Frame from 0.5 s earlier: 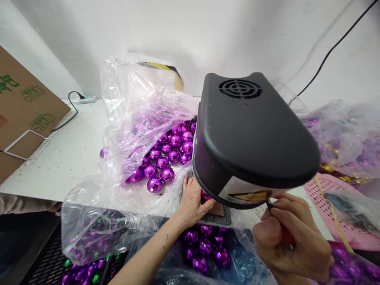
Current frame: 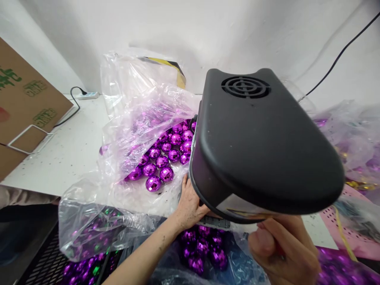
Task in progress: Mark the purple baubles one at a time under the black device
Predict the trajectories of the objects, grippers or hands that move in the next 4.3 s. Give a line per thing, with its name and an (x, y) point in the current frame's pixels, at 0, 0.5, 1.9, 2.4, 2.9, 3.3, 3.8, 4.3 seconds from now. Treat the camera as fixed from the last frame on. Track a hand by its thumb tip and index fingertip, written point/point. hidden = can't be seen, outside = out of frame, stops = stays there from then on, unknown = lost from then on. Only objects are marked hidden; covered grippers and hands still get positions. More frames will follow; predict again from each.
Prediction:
red-handled press lever: (274, 241) (355, 215) hidden hidden (328, 147) (330, 144) (329, 147) (324, 148)
purple faceted bauble: (153, 184) (153, 184) (151, 189) (92, 273) hidden hidden hidden hidden
purple faceted bauble: (166, 174) (166, 174) (166, 174) (166, 174) (166, 174) (168, 174) (178, 196) (185, 194)
left hand: (216, 200)/(213, 185) (214, 199)/(211, 186) (142, 183)/(154, 188) (90, 270)/(101, 258) (158, 195)/(162, 189) (172, 176)/(169, 168) (171, 190)/(177, 188) (179, 186)/(185, 185)
right hand: (259, 221)/(253, 224) (306, 184)/(286, 184) unknown

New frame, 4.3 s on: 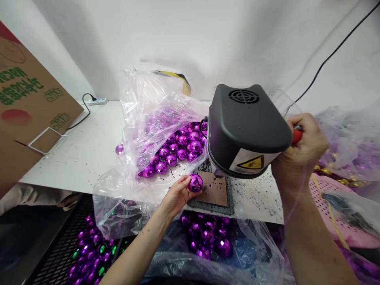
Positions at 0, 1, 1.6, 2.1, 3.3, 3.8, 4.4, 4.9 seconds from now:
red-handled press lever: (296, 135) (297, 134) (304, 158) (276, 209) hidden hidden (300, 134) (299, 134)
purple faceted bauble: (195, 184) (214, 184) (213, 184) (213, 183) hidden hidden hidden hidden
purple faceted bauble: (172, 160) (172, 160) (172, 160) (172, 160) (172, 160) (172, 161) (187, 182) (206, 181)
left hand: (191, 177)/(195, 177) (219, 192)/(216, 176) (217, 189)/(216, 180) (219, 190)/(216, 180) (219, 246)/(216, 211) (172, 166)/(175, 154) (181, 175)/(189, 176) (211, 185)/(207, 174)
right hand: (281, 121)/(278, 133) (278, 120)/(276, 133) (285, 143)/(280, 146) (261, 194)/(258, 194) unknown

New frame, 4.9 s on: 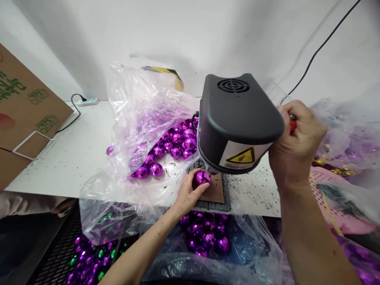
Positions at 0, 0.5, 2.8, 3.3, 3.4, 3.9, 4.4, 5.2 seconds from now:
purple faceted bauble: (156, 169) (156, 169) (156, 169) (158, 172) (162, 173) (166, 176) (195, 185) (209, 182)
left hand: (207, 182)/(203, 171) (213, 187)/(210, 175) (215, 225)/(216, 199) (161, 176)/(160, 165) (165, 175)/(162, 165) (163, 169)/(172, 176) (196, 182)/(197, 176) (212, 188)/(211, 175)

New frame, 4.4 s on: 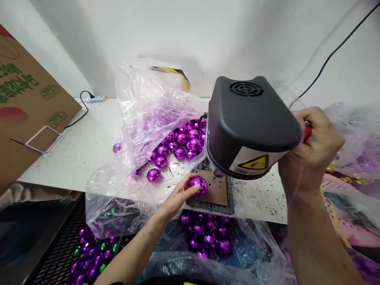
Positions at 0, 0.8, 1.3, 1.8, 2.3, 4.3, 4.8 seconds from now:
red-handled press lever: (307, 131) (307, 130) (308, 125) (296, 176) (287, 216) hidden hidden
purple faceted bauble: (198, 186) (213, 184) (212, 183) (211, 182) (211, 183) hidden hidden
purple faceted bauble: (154, 175) (154, 175) (154, 175) (154, 175) (154, 175) (162, 179) (182, 184)
left hand: (200, 183)/(200, 177) (215, 190)/(215, 177) (220, 188)/(217, 179) (221, 189)/(220, 177) (221, 187)/(219, 180) (163, 178)/(163, 167) (178, 178)/(185, 174)

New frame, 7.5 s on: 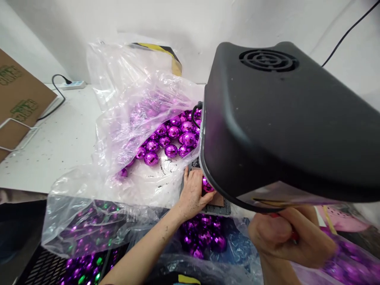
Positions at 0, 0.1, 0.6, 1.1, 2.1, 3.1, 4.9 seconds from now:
red-handled press lever: (285, 226) (282, 224) (373, 151) (349, 124) (348, 123) (343, 129) hidden
left hand: (217, 192)/(214, 179) (217, 191)/(213, 180) (214, 192)/(211, 176) (200, 224)/(199, 198) (179, 151)/(181, 142) (185, 141)/(189, 135) (25, 208)/(21, 183)
right hand: (261, 211)/(261, 207) (258, 209)/(255, 203) (337, 142)/(310, 149) (314, 115)/(303, 125) (308, 118)/(298, 122) (302, 122)/(296, 125) (304, 123)/(299, 121)

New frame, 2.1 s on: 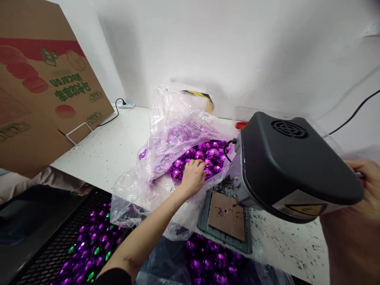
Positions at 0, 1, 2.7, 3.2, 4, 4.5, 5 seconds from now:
red-handled press lever: (359, 176) (357, 180) hidden (354, 182) stops
purple faceted bauble: hidden hidden hidden hidden (183, 175) (77, 252) hidden
left hand: (204, 172)/(207, 165) (209, 164)/(214, 160) (110, 185)/(106, 168) (217, 148)/(222, 142) (176, 163)/(185, 171) unknown

